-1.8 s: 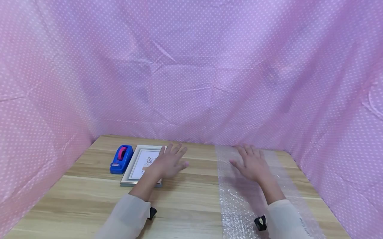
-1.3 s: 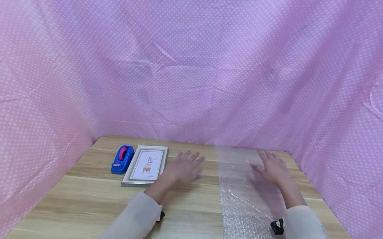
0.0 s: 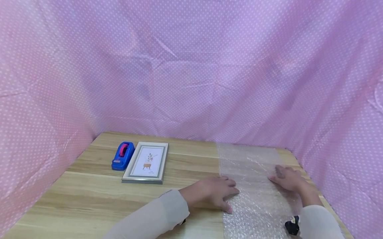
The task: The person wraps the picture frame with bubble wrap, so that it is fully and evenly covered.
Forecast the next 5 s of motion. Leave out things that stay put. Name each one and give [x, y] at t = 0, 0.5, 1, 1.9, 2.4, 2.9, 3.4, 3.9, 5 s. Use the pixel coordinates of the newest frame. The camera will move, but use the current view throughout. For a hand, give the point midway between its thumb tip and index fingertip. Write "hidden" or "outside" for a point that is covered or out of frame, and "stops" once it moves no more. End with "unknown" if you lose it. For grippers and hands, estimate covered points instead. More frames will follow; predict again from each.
clear bubble wrap sheet: [256, 186] [254, 186] [249, 186] [236, 186] [225, 185] [214, 182] [208, 183] [209, 185] [213, 183]
left hand: [236, 205] [233, 206] [227, 206] [210, 207] [196, 204] [182, 201] [177, 202] [181, 208] [193, 217]
right hand: [274, 172] [271, 172] [267, 175] [257, 181] [248, 184] [237, 183] [232, 182] [232, 180] [234, 176]

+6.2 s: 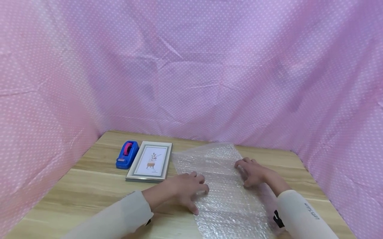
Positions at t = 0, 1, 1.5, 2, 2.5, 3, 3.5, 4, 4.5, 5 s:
left hand: [203, 207] [203, 208] [203, 207] [197, 182] [171, 149] [152, 139] [146, 140] [145, 145] stops
right hand: [240, 178] [251, 181] [258, 185] stops

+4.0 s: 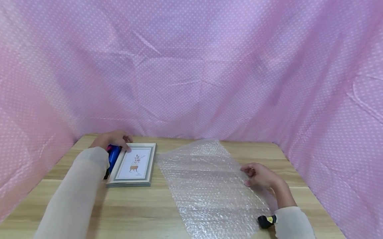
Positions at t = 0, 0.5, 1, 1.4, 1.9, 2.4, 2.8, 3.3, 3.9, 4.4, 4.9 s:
white picture frame with plant print: [134, 164] [134, 165] [136, 164] [137, 163] [137, 160] [134, 159] [137, 158] [157, 157] [193, 166] [210, 172] [213, 178]
left hand: [127, 148] [126, 148] [129, 148] [130, 146] [131, 140] [127, 134] [128, 131] [147, 130] [183, 138] [200, 146] [204, 152]

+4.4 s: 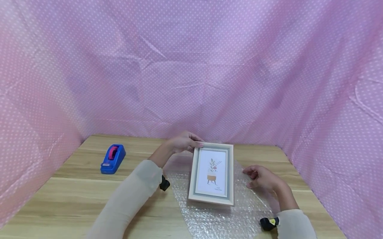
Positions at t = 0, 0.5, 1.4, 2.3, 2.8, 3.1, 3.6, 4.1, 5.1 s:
white picture frame with plant print: [212, 173] [216, 178] [216, 182] [216, 184] [216, 185] [217, 185] [214, 187] stops
left hand: [203, 147] [207, 153] [206, 159] [200, 163] [202, 166] stops
right hand: [245, 182] [245, 182] [245, 182] [245, 182] [245, 182] [245, 181] [245, 182] [246, 182] [254, 172]

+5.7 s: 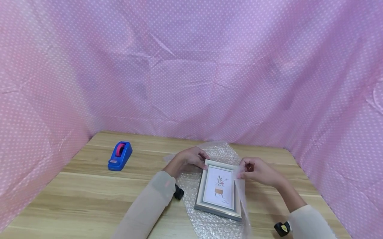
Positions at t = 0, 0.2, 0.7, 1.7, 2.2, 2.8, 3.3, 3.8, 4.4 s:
left hand: [207, 166] [207, 167] [207, 167] [206, 173] [206, 173] [205, 173] [206, 171] [183, 161] [181, 153]
right hand: [240, 177] [231, 174] [216, 178] [212, 179] [224, 184] stops

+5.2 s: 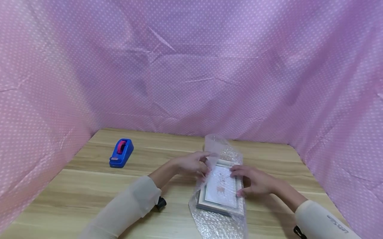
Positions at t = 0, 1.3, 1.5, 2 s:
left hand: [212, 165] [223, 181] [216, 170] [205, 168]

